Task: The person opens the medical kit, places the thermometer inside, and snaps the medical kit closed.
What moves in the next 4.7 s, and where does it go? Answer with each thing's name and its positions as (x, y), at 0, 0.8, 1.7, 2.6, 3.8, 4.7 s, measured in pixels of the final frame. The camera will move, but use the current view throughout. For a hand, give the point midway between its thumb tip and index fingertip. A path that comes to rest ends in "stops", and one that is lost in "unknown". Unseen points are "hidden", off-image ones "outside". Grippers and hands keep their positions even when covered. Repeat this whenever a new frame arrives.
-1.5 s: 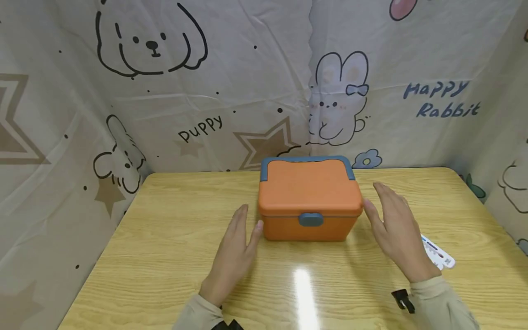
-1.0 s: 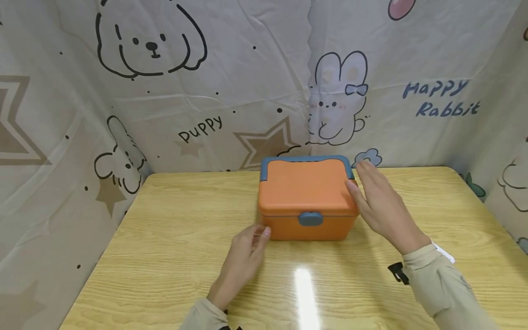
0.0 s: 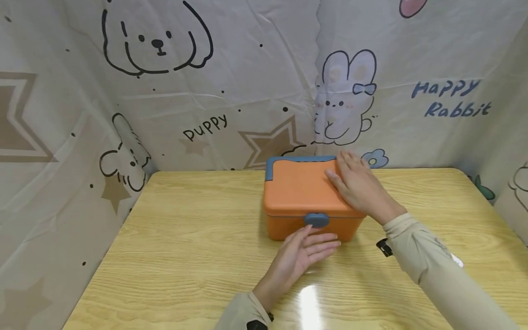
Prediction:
left hand: (317, 223) (319, 217) (321, 213) (325, 217) (327, 234) (326, 240)

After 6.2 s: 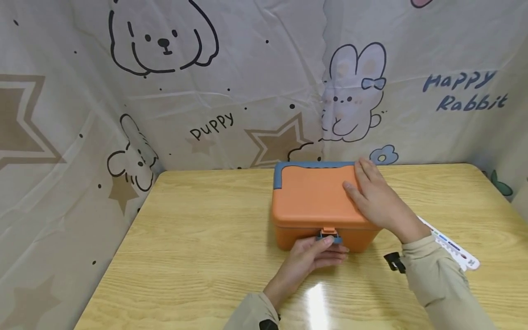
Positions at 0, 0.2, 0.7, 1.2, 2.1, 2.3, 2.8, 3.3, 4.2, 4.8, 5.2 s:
left hand: (335, 240) (336, 237) (337, 235) (314, 248) (283, 224) (284, 224) (282, 225) (283, 220) (278, 193) (279, 183) (280, 180)
right hand: (348, 171) (348, 172) (347, 171) (363, 168) (384, 211) (383, 215) (383, 216) (384, 214) (392, 186) (393, 175) (393, 170)

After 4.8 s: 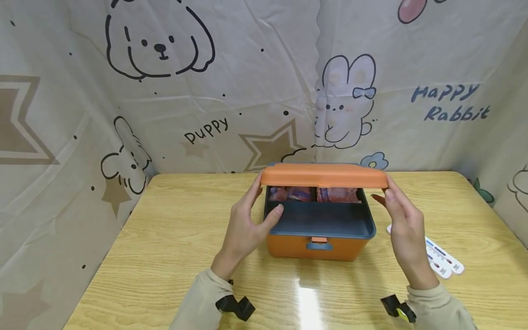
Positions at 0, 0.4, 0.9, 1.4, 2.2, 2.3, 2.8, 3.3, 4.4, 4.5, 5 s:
left hand: (271, 188) (272, 185) (273, 174) (276, 172) (281, 175) (281, 173) (273, 170) (273, 170) (268, 174) stops
right hand: (380, 182) (380, 177) (379, 168) (370, 164) (358, 170) (359, 169) (363, 168) (361, 171) (360, 170) (359, 171) (360, 175)

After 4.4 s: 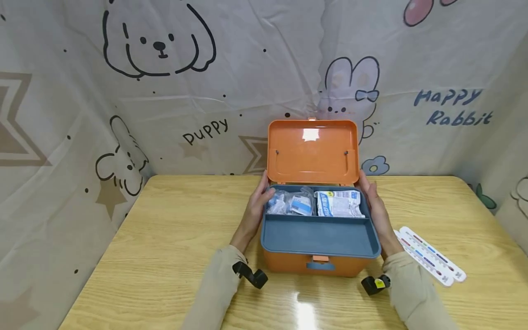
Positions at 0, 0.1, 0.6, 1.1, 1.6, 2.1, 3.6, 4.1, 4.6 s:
flat white thermometer: (422, 258) (422, 258) (422, 258) (422, 258) (422, 258) (422, 258) (410, 255) (411, 256) (412, 260)
left hand: (269, 177) (269, 177) (269, 179) (269, 184) (268, 183) (264, 192) (275, 202) stops
right hand: (363, 174) (362, 175) (362, 179) (362, 184) (362, 185) (371, 197) (408, 252) (404, 258) (402, 256)

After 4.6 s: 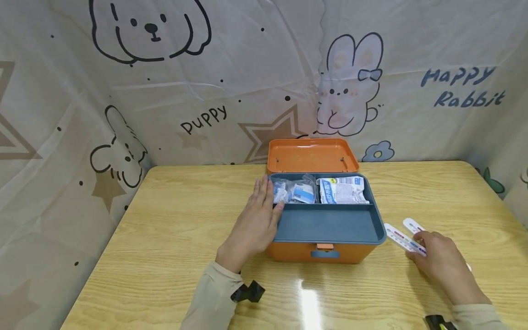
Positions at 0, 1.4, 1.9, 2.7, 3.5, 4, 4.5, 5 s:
flat white thermometer: (418, 247) (424, 205) (409, 198) (380, 202) (356, 208) (346, 211) (339, 212) (332, 214)
right hand: (407, 244) (417, 206) (402, 198) (374, 201) (351, 205) (341, 209) (335, 209) (328, 213)

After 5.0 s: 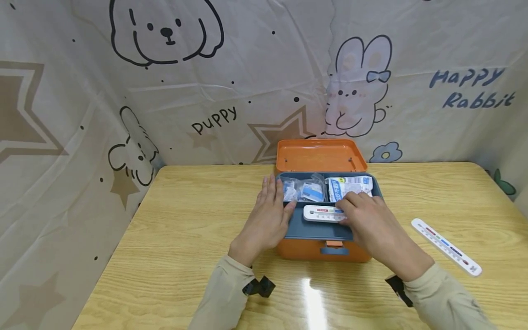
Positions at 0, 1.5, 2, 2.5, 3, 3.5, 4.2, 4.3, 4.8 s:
right hand: (336, 213) (359, 205) (408, 210) (431, 231) (433, 236) (437, 241) stops

